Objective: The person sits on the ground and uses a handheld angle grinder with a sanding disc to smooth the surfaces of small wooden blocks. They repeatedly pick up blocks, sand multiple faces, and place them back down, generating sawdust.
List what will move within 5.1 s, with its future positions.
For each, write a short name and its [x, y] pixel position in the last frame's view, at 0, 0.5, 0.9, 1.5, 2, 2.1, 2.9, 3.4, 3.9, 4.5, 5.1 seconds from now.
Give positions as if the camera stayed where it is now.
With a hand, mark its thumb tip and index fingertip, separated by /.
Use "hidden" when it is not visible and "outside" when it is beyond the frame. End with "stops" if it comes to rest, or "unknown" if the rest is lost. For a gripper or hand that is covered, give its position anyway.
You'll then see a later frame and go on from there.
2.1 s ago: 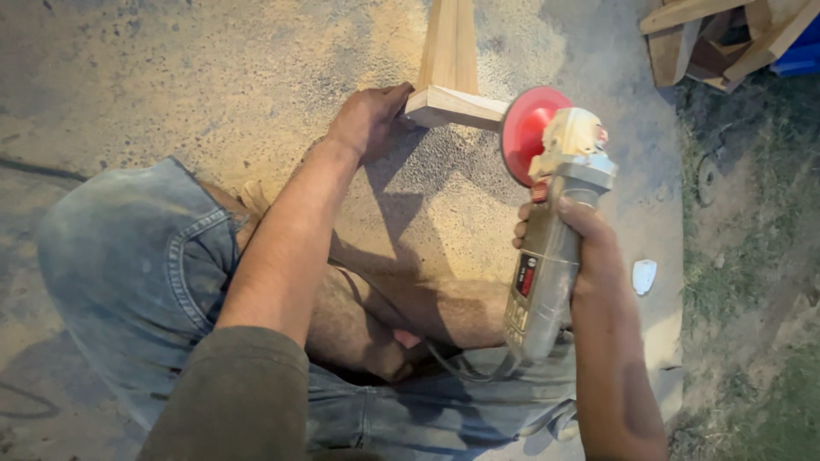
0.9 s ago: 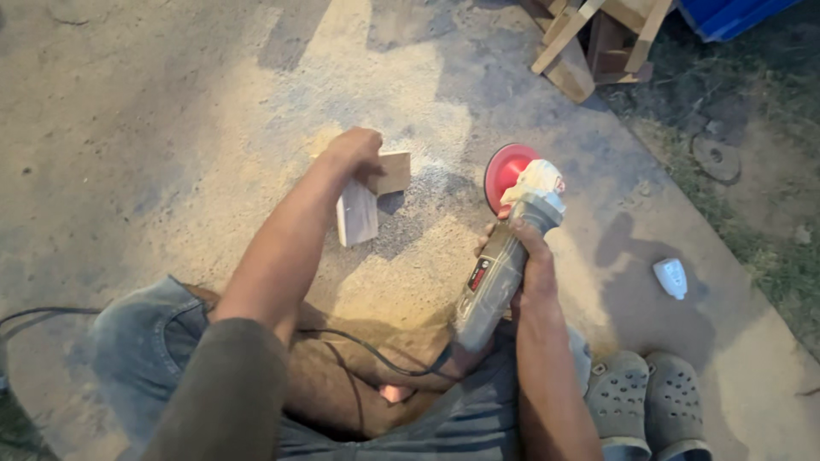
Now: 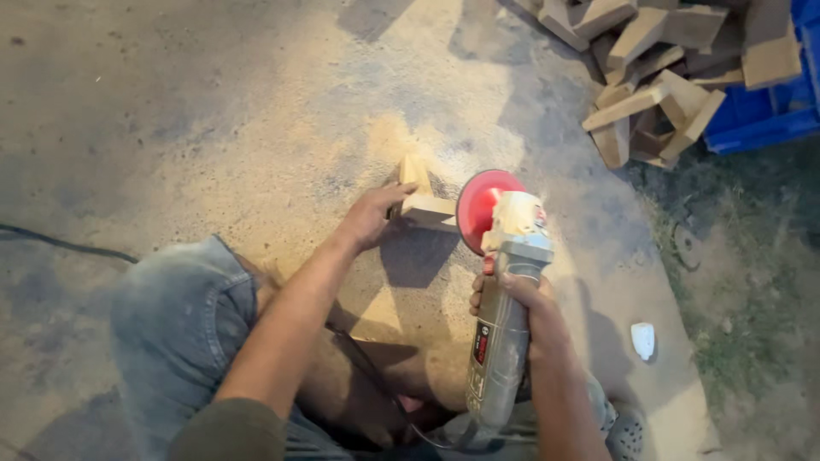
angle grinder with red sanding disc: [507, 295] [499, 285] [500, 286] [501, 289] [505, 299] [499, 290] [480, 289] [494, 308] [515, 304] [477, 286] [511, 310]
left hand: [411, 216]/[417, 186] [402, 227]/[424, 195] [405, 227]/[429, 195] [410, 227]/[430, 197] [422, 213]/[437, 200] [411, 213]/[429, 198] [407, 215]/[425, 201] stops
right hand: [504, 278]/[491, 262] [491, 261]/[480, 257] [496, 266]/[482, 261] [498, 274]/[484, 268] [500, 284]/[494, 277] [492, 278]/[486, 269] [469, 279]/[466, 272] [488, 295]/[482, 287] [513, 286]/[507, 278] [468, 274]/[466, 266] [516, 280]/[507, 275]

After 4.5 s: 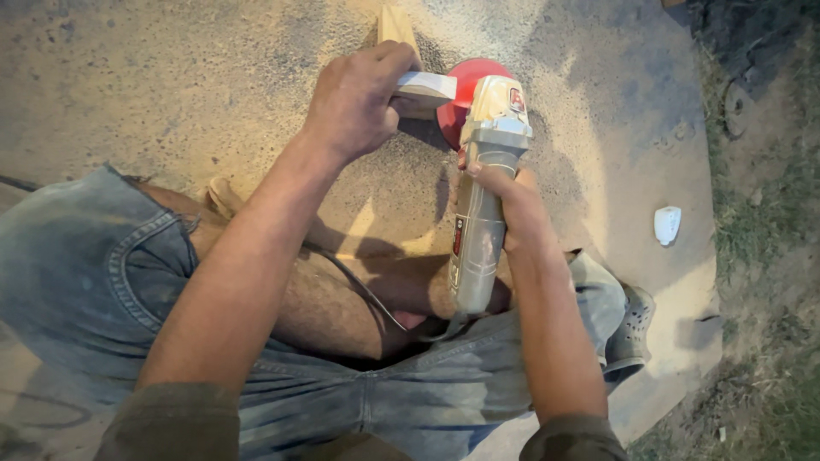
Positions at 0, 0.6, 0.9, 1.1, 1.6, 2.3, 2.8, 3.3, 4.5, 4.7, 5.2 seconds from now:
angle grinder with red sanding disc: [483, 183] [523, 207] [538, 187] [538, 187] [521, 170] [503, 126] [511, 133] [518, 138] [558, 181] [539, 180] [476, 132]
joined wooden block piece: [414, 81] [418, 87] [420, 51] [390, 42] [385, 41] [387, 37] [391, 35] [390, 35] [426, 103] [406, 73] [404, 65]
left hand: [388, 97]/[410, 73] [383, 96]/[403, 72] [363, 82]/[364, 51] [319, 77]/[319, 49] [313, 86]/[324, 69] [329, 87]/[337, 60] [330, 87]/[339, 62] [331, 85]/[339, 58] [409, 85]/[430, 56] [375, 48]/[397, 25] [374, 56]/[400, 4]
right hand: [472, 169]/[469, 158] [532, 172]/[520, 164] [551, 163]/[542, 154] [550, 165]/[542, 155] [513, 162]/[498, 137] [491, 97]/[475, 92] [497, 99]/[482, 93] [514, 109]/[496, 105] [568, 162]/[551, 143] [537, 164]/[529, 140] [458, 127]/[461, 113]

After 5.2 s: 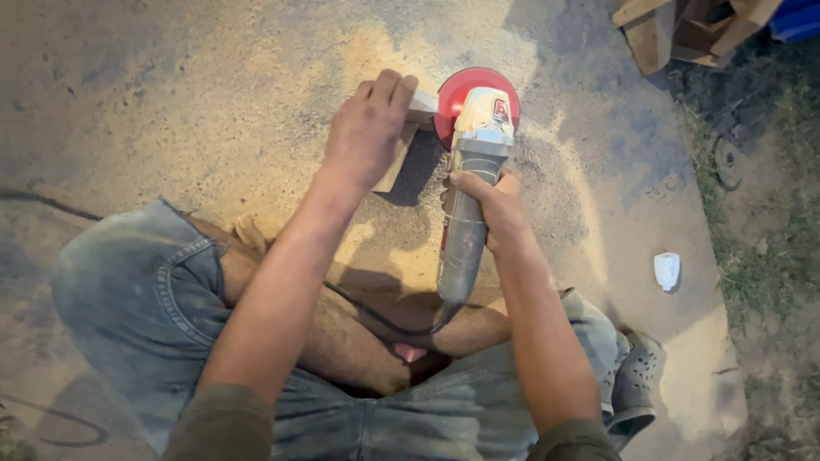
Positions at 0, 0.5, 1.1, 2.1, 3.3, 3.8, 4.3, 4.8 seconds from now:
angle grinder with red sanding disc: [473, 182] [470, 183] [501, 195] [495, 194] [527, 191] [522, 206] [462, 225] [446, 237]
joined wooden block piece: [410, 125] [413, 119] [418, 114] [423, 119] [338, 122] [387, 154] [382, 147] [387, 150]
left hand: [384, 118]/[406, 78] [409, 119]/[408, 80] [414, 114]/[408, 71] [419, 117]/[409, 83] [309, 126]/[306, 93] [378, 147]/[392, 127] [384, 139]/[394, 132] [385, 135]/[395, 133]
right hand: [456, 178]/[460, 165] [455, 174]/[456, 163] [490, 180]/[489, 170] [483, 183]/[481, 173] [522, 176]/[515, 160] [521, 202]/[514, 177] [450, 207]/[443, 192] [432, 220]/[430, 205]

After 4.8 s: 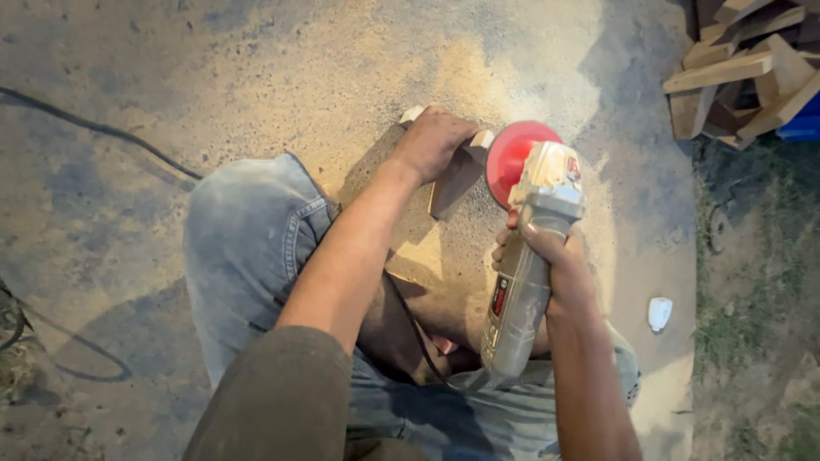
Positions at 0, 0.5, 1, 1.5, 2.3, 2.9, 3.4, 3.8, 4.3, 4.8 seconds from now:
angle grinder with red sanding disc: [530, 246] [551, 265] [590, 263] [584, 260] [587, 265] [551, 238] [513, 210] [496, 198] [497, 219] [500, 241]
joined wooden block piece: [461, 156] [461, 151] [489, 150] [452, 127] [467, 157] [469, 156] [460, 160] [460, 160] [460, 173] [458, 179]
left hand: [464, 142]/[472, 142] [483, 157]/[497, 130] [456, 94]/[454, 65] [434, 75]/[423, 59] [476, 129]/[461, 87] [479, 108]/[473, 106] [466, 99]/[452, 104] [467, 102]/[454, 111] [476, 102]/[463, 104] [481, 98]/[468, 103]
right hand: [525, 228]/[517, 215] [561, 245]/[551, 233] [599, 259]/[592, 235] [596, 258]/[588, 231] [602, 262]/[588, 236] [545, 234]/[542, 212] [502, 202]/[502, 189] [484, 186]/[486, 178] [486, 209]/[486, 198] [495, 229]/[489, 214]

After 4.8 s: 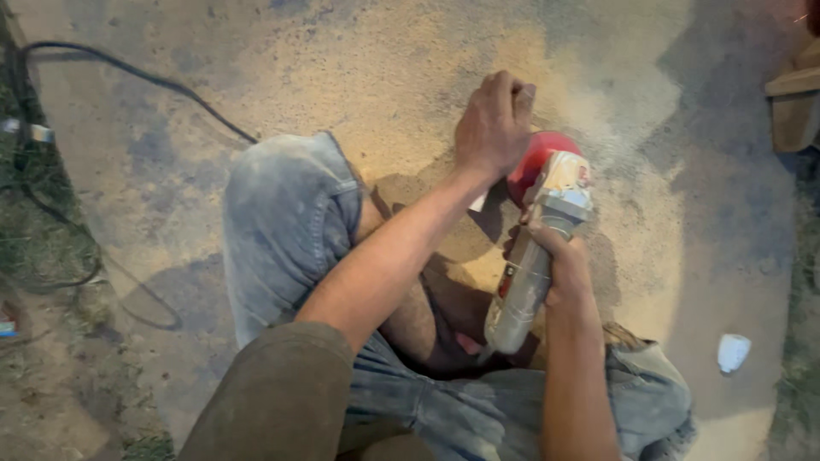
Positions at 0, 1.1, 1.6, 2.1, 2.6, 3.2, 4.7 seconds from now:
angle grinder with red sanding disc: [538, 243] [541, 227] [555, 245] [548, 216] [566, 241] [541, 240] [533, 237]
joined wooden block piece: [500, 173] [502, 174] [512, 157] [508, 160] [519, 150] [506, 155] [499, 168]
right hand: [533, 229]/[529, 214] [533, 215]/[533, 205] [552, 230]/[547, 216] [547, 200]/[539, 190] [570, 223]/[562, 210] [534, 234]/[529, 217] [524, 226]/[524, 214]

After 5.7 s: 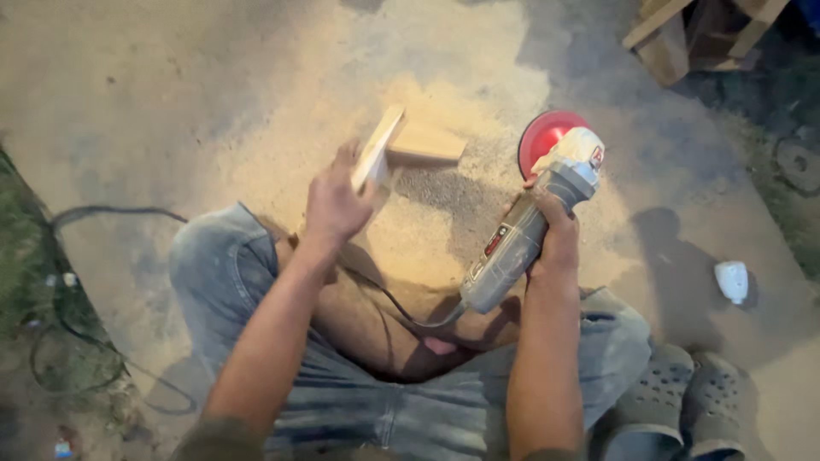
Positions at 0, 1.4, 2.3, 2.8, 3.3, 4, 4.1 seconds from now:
angle grinder with red sanding disc: [529, 214] [464, 218] [451, 250] [460, 217] [481, 244] [485, 237] [489, 233]
joined wooden block piece: [400, 143] [424, 168] [423, 171] [425, 168] stops
left hand: [382, 172]/[363, 138] [414, 177]/[407, 150] stops
right hand: [537, 195]/[531, 184] [453, 194]/[449, 191] [437, 233]/[438, 225] [446, 189]/[443, 187] [472, 217]/[469, 214] [475, 212]/[473, 208] [480, 204]/[478, 201]

